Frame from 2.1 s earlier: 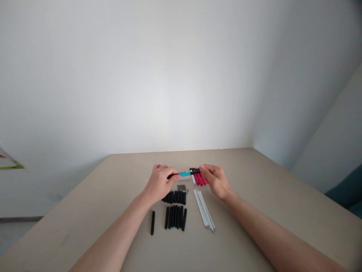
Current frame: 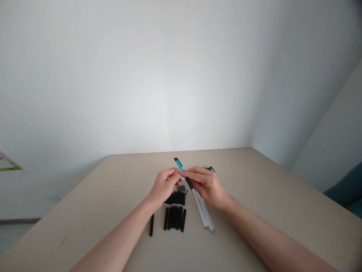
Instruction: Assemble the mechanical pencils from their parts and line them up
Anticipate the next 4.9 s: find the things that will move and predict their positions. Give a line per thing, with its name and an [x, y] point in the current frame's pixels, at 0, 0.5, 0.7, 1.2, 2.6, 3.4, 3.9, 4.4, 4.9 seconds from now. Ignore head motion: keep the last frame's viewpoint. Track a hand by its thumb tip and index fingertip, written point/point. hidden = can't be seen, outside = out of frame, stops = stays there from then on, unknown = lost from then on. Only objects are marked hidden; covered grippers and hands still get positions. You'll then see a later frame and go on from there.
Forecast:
teal pen with black grip: [184, 172] [152, 160] [135, 167] [129, 171] [124, 176] stops
teal pen barrel with clip: hidden hidden hidden hidden [215, 175] [182, 183] [181, 176] [178, 175] [178, 176]
left hand: [182, 171]/[184, 178] [153, 164]/[154, 164] [134, 171]/[136, 169] [127, 175]/[127, 174] [167, 175]/[172, 177] [185, 186]/[187, 185] [179, 179]/[184, 175] [178, 176]/[180, 177] [178, 177]/[180, 178]
right hand: [189, 178]/[178, 175] [191, 177]/[182, 173] [192, 179]/[183, 174] [192, 179]/[184, 177] [216, 174]/[218, 177] [185, 183]/[185, 184] [189, 181]/[187, 184] [191, 177]/[188, 175] [190, 177]/[188, 178]

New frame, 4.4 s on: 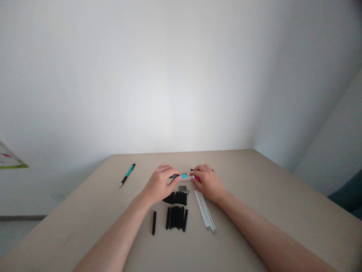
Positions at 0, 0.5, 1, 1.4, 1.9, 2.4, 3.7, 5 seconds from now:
teal pen barrel with clip: [179, 176] [180, 177] [179, 176] [179, 176] [179, 176] [180, 178] [172, 169] [172, 168]
left hand: [180, 177]/[181, 178] [180, 177]/[182, 178] [178, 176]/[180, 177] [179, 176]/[181, 177] [178, 176]/[182, 174] [181, 181]/[185, 179] [172, 172]/[178, 164] [172, 171]/[178, 163]
right hand: [193, 178]/[189, 176] [191, 178]/[190, 179] [191, 179]/[190, 178] [190, 182]/[191, 183] [191, 175]/[191, 177] [190, 175]/[187, 176] [209, 197]/[200, 202] [204, 188]/[195, 190]

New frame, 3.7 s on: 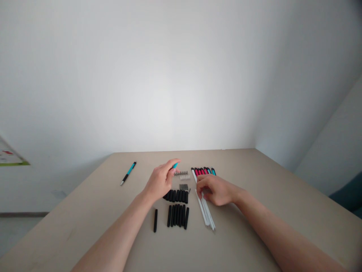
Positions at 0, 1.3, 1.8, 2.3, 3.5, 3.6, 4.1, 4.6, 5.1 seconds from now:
teal pen barrel with clip: [174, 167] [174, 167] [173, 167] [174, 166] [183, 177] [182, 176] [172, 166] [170, 166] [162, 168]
white pen refill: hidden [190, 187] [190, 192] [190, 190] [195, 172] [194, 170] [174, 155] [164, 152] [162, 154]
left hand: [174, 170]/[180, 162] [174, 170]/[180, 162] [174, 169]/[180, 161] [174, 170]/[180, 161] [182, 180]/[192, 167] [181, 179]/[191, 166] [174, 167]/[174, 163] [173, 164]/[169, 159] [163, 154]/[165, 158]
right hand: [210, 195]/[202, 201] [205, 187]/[197, 188] [191, 189]/[191, 191] [194, 190]/[195, 191] [192, 175]/[189, 176] [192, 175]/[189, 176] [193, 190]/[188, 194] [194, 211]/[189, 211] [193, 214]/[189, 213]

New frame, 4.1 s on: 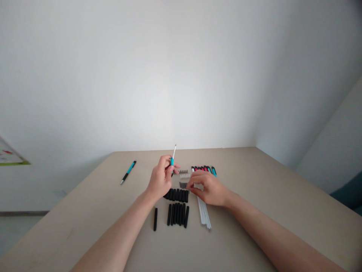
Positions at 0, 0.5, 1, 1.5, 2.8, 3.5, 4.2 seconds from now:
teal pen barrel with clip: [172, 165] [170, 165] [162, 167] [162, 167] [166, 170] stops
white pen refill: [174, 153] [163, 151] [162, 152] [164, 152] [170, 155] [172, 157] [172, 158]
long black pen tube: [187, 217] [187, 217] [186, 218] [185, 214] [188, 201] [195, 187] [203, 172]
left hand: [174, 166]/[174, 161] [173, 162]/[168, 157] [163, 153]/[165, 157] [166, 155]/[167, 161] [170, 158]/[171, 166] [172, 160]/[173, 168] [172, 160]/[173, 168]
right hand: [193, 189]/[188, 192] [194, 209]/[189, 210] [193, 213]/[189, 212] [194, 208]/[191, 210] [196, 196]/[190, 201] [196, 180]/[196, 185] [200, 166]/[201, 171]

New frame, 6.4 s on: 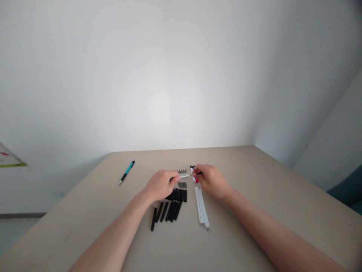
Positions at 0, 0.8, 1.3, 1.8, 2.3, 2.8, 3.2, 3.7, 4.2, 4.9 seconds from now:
long black pen tube: [199, 173] [196, 179] [196, 167] [197, 166] [197, 165] [189, 174] [187, 176] stops
small metal spring: [193, 175] [189, 179] [187, 171] [185, 170] [185, 170] hidden hidden hidden hidden hidden
left hand: [180, 177]/[177, 186] [185, 180]/[189, 183] [181, 174]/[181, 181] [179, 171]/[179, 178] [180, 172]/[179, 178] [184, 179]/[186, 175] [184, 181]/[183, 179] [185, 181]/[185, 181] [184, 180]/[183, 184] [187, 182]/[186, 180]
right hand: [197, 175]/[194, 177] [196, 179]/[191, 179] [198, 167]/[195, 169] [201, 162]/[197, 165] [201, 163]/[198, 164] [192, 174]/[188, 173] [190, 177]/[186, 176] [190, 179]/[185, 177] [190, 178]/[190, 180] [191, 175]/[197, 189]

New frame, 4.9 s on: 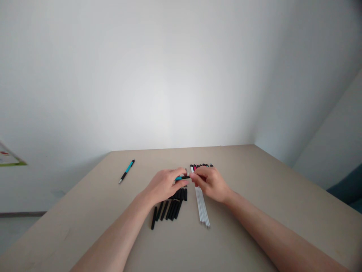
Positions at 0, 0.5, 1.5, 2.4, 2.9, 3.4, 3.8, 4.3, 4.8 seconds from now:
long black pen tube: [188, 178] [188, 178] [184, 170] [183, 167] [184, 168] [183, 168] [184, 169] [185, 170] [185, 172]
short black pen grip: [186, 195] [186, 195] [186, 195] [186, 195] [187, 198] [188, 198] [196, 167] stops
left hand: [187, 181]/[186, 179] [187, 181]/[186, 180] [182, 173]/[182, 176] [182, 171]/[180, 170] [181, 171]/[180, 177] [180, 170]/[178, 177] [180, 170]/[179, 176] [181, 171]/[179, 179] [183, 173]/[180, 180]
right hand: [191, 174]/[197, 187] [191, 175]/[197, 187] [188, 182]/[191, 182] [192, 197]/[186, 195] [191, 200]/[187, 200] [192, 200]/[188, 202] [199, 170]/[192, 167] [199, 164]/[199, 162] [198, 165]/[198, 164]

